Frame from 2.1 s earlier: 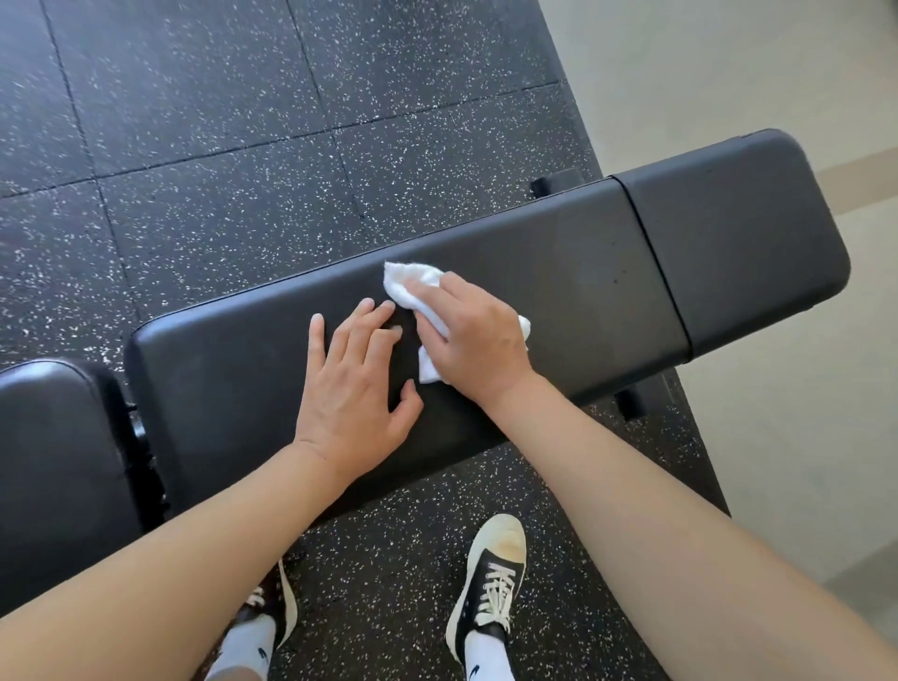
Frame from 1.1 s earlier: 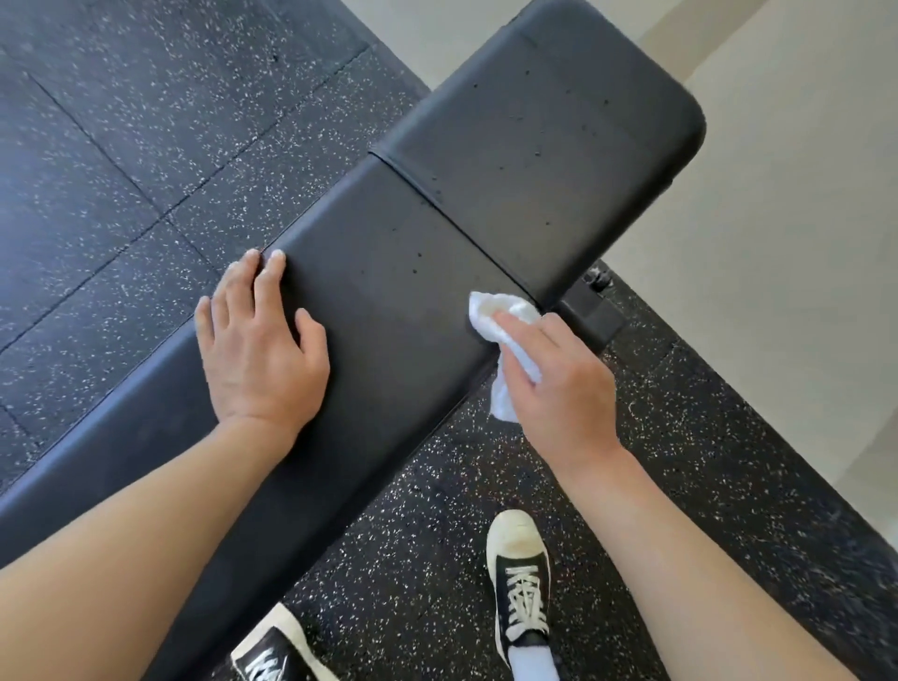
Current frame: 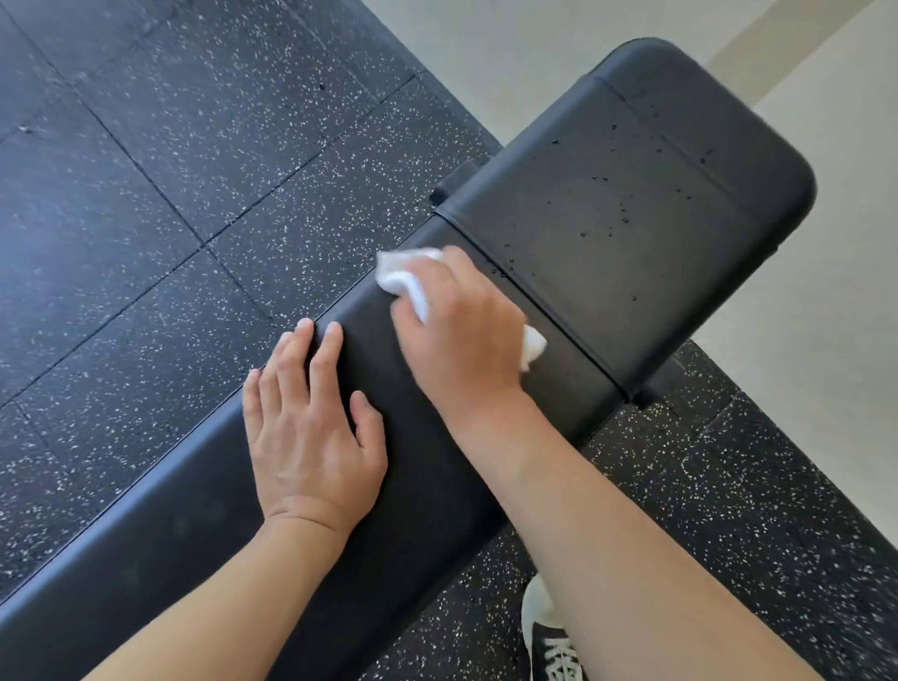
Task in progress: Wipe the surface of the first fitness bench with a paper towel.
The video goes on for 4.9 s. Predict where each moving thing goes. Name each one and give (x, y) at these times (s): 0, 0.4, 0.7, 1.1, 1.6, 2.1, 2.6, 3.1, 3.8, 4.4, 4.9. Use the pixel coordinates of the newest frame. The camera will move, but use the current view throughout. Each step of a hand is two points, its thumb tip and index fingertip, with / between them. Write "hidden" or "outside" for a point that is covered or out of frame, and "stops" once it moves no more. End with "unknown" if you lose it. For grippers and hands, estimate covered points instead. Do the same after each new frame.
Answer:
white paper towel: (418, 295) (466, 327) (546, 358) (398, 219) (500, 377) (342, 299) (295, 335) (124, 532) (68, 608) (39, 564) (378, 256)
left hand: (352, 396)/(322, 333) (352, 395)/(321, 333) (353, 395)/(320, 331) (353, 395)/(321, 331) (352, 392)/(321, 330) (353, 395)/(325, 337) (168, 553)/(176, 476) outside/(12, 593) outside/(10, 588) outside/(8, 603) (204, 427)/(227, 428)
right hand: (419, 297)/(412, 282) (470, 334)/(452, 310) (563, 357)/(522, 335) (393, 212)/(390, 211) (506, 377)/(482, 353) (334, 296)/(329, 287) (287, 343)/(285, 332) (142, 543)/(98, 507) (80, 621)/(69, 580) outside/(17, 566) (335, 248)/(359, 261)

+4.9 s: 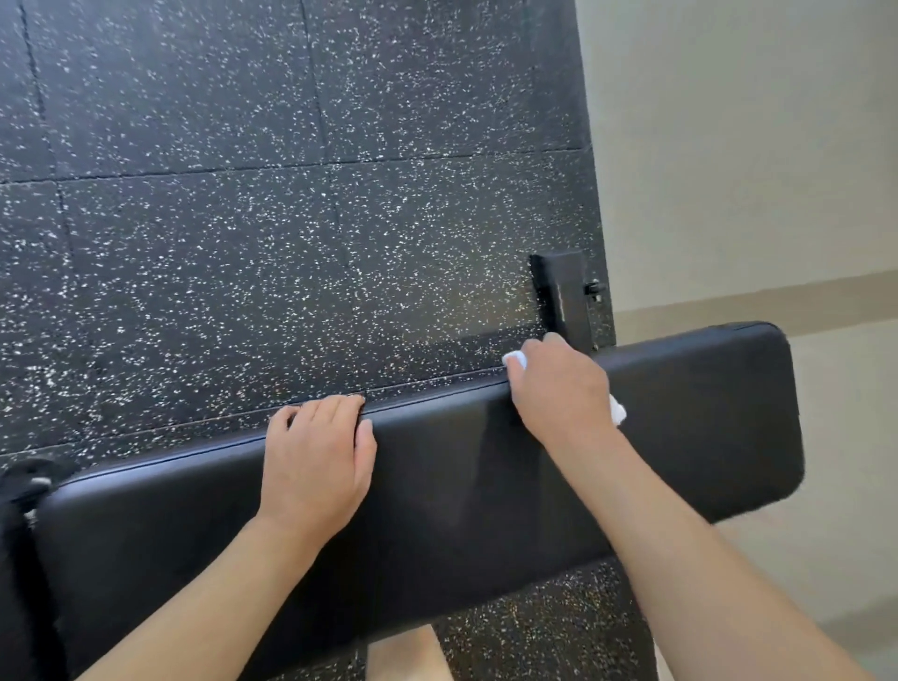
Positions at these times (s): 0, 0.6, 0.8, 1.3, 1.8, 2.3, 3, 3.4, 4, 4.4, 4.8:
white paper towel: (550, 382) (544, 392) (492, 406) (159, 486) (117, 510) (41, 615) (363, 571) (378, 611) (568, 592) (547, 590) (552, 596)
left hand: (360, 425)/(354, 417) (371, 416)/(363, 409) (350, 428)/(340, 411) (76, 530)/(85, 466) outside/(17, 545) outside (169, 641)/(198, 580) (316, 612)/(344, 559) (513, 561)/(555, 520) (504, 553)/(550, 516) (508, 561)/(549, 525)
right hand: (522, 353)/(531, 370) (554, 363)/(548, 364) (489, 357)/(495, 374) (121, 460)/(132, 452) (82, 455)/(123, 468) (15, 620)/(37, 591) (372, 558)/(363, 527) (376, 602)/(379, 567) (568, 595)/(595, 571) (552, 590)/(563, 576) (562, 601)/(552, 594)

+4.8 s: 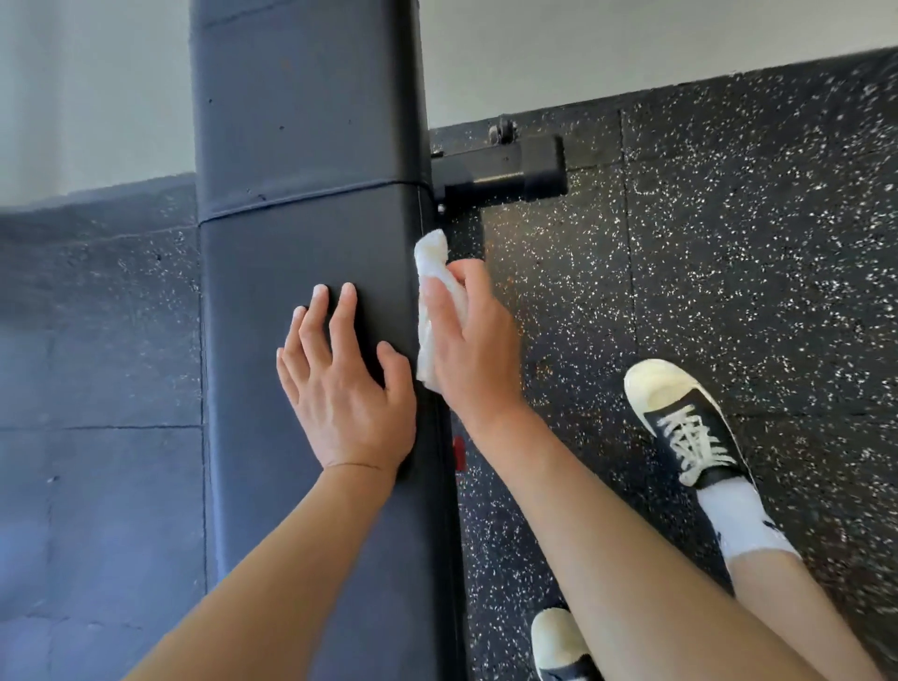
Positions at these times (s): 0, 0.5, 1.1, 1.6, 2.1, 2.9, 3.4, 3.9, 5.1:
white paper towel: (435, 292) (432, 245) (429, 254) (446, 444) (440, 352) (459, 590) (449, 564) (457, 638) (316, 436)
left hand: (377, 349)/(345, 292) (375, 350)/(340, 294) (378, 353)/(342, 295) (375, 351)/(343, 294) (376, 349)/(345, 294) (360, 588)/(351, 515) (362, 586)/(352, 517) (360, 584)/(350, 516) (366, 579)/(351, 507)
right hand: (434, 282)/(440, 290) (427, 216)/(443, 232) (423, 229)/(433, 252) (440, 420)/(445, 434) (435, 332)/(448, 351) (445, 580)/(462, 573) (430, 555)/(455, 551) (444, 623)/(460, 624) (304, 445)/(313, 426)

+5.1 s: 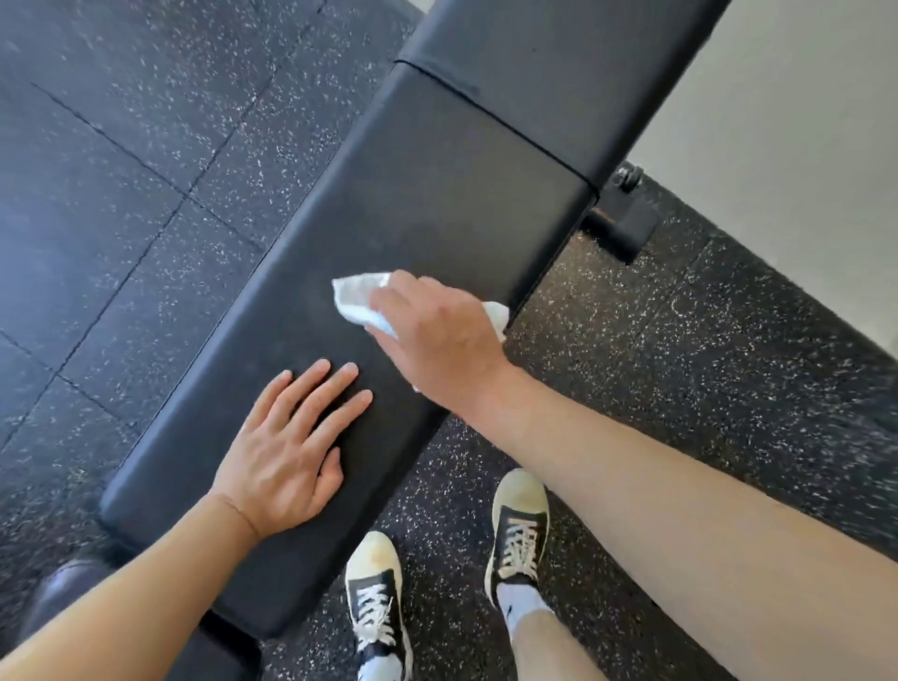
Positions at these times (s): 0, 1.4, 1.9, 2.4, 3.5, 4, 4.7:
white paper towel: (387, 317) (437, 194) (552, 127) (396, 33) outside outside outside
left hand: (332, 441)/(363, 384) (385, 249)/(347, 197) (420, 94)/(382, 72) (411, 95)/(393, 98) (416, 101)/(383, 77) stops
right hand: (377, 318)/(388, 307) (421, 194)/(428, 185) (541, 120)/(548, 116) (375, 16)/(393, 24) outside outside outside

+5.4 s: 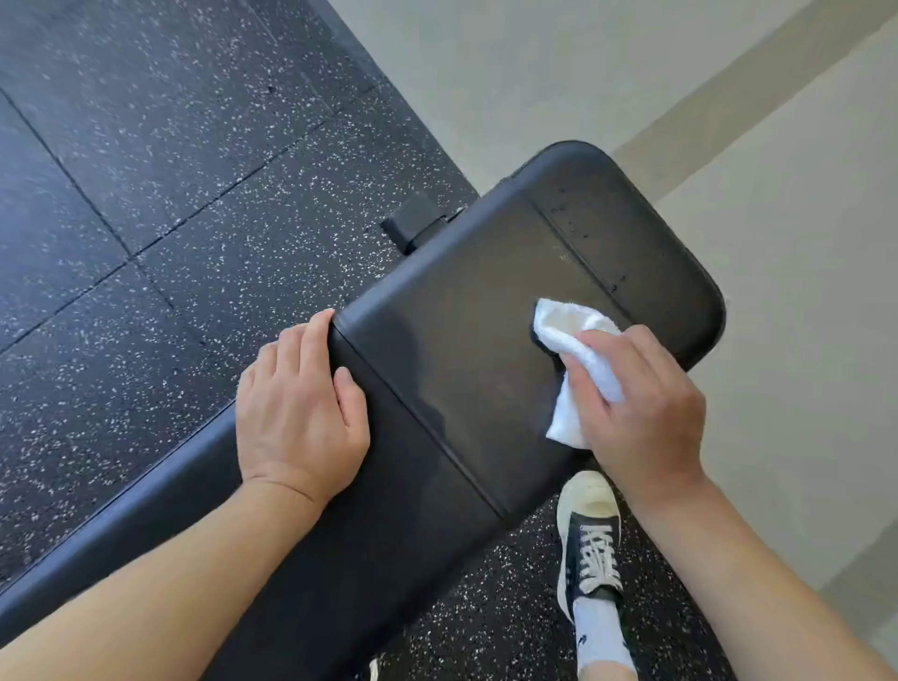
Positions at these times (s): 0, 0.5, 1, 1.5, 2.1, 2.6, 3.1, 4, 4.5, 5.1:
white paper towel: (586, 365) (467, 222) (556, 429) (451, 414) (544, 412) (502, 332) (352, 317) (536, 285) (546, 375) (513, 529)
left hand: (339, 370)/(317, 317) (340, 371)/(316, 319) (339, 371)/(318, 317) (341, 370)/(318, 316) (342, 371)/(322, 317) (337, 371)/(315, 318) (340, 371)/(326, 331) (341, 373)/(316, 318) (341, 371)/(318, 319) (371, 408)/(407, 338)
right hand: (585, 348)/(584, 342) (463, 191)/(476, 190) (553, 408)/(558, 405) (459, 407)/(464, 408) (543, 403)/(551, 392) (497, 316)/(500, 305) (296, 282)/(315, 287) (525, 257)/(530, 258) (538, 362)/(545, 356) (511, 521)/(526, 507)

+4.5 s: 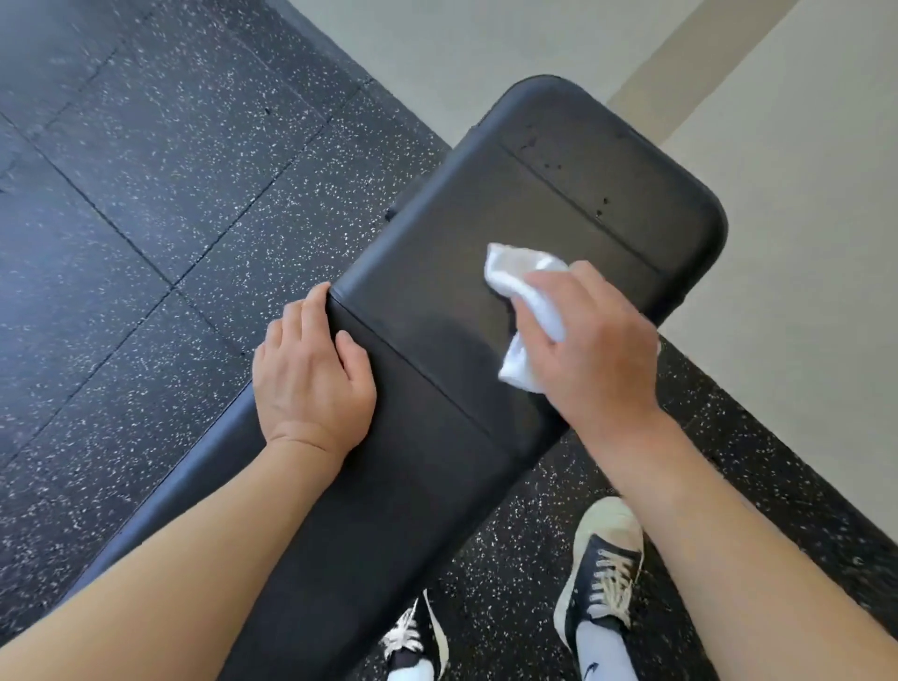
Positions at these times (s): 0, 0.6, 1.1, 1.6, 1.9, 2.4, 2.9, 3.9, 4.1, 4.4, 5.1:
white paper towel: (537, 309) (525, 464) (603, 406) (661, 323) (566, 396) (537, 202) (595, 315) (547, 220) (511, 195) (526, 307) (511, 249)
left hand: (342, 336)/(319, 295) (375, 366)/(398, 296) (485, 319)/(513, 262) (478, 317)/(507, 259) (477, 316)/(503, 258) (479, 316)/(497, 263) (478, 316)/(474, 250) (459, 296)/(433, 244) (459, 297)/(433, 245) (458, 302)/(434, 245) (447, 287)/(422, 230)
right hand: (526, 297)/(534, 291) (521, 457)/(536, 442) (629, 391)/(619, 400) (692, 313)/(683, 328) (569, 393)/(576, 386) (542, 200)/(541, 178) (596, 309)/(600, 304) (542, 209)/(548, 206) (507, 189)/(516, 184) (524, 298)/(525, 294) (501, 234)/(512, 234)

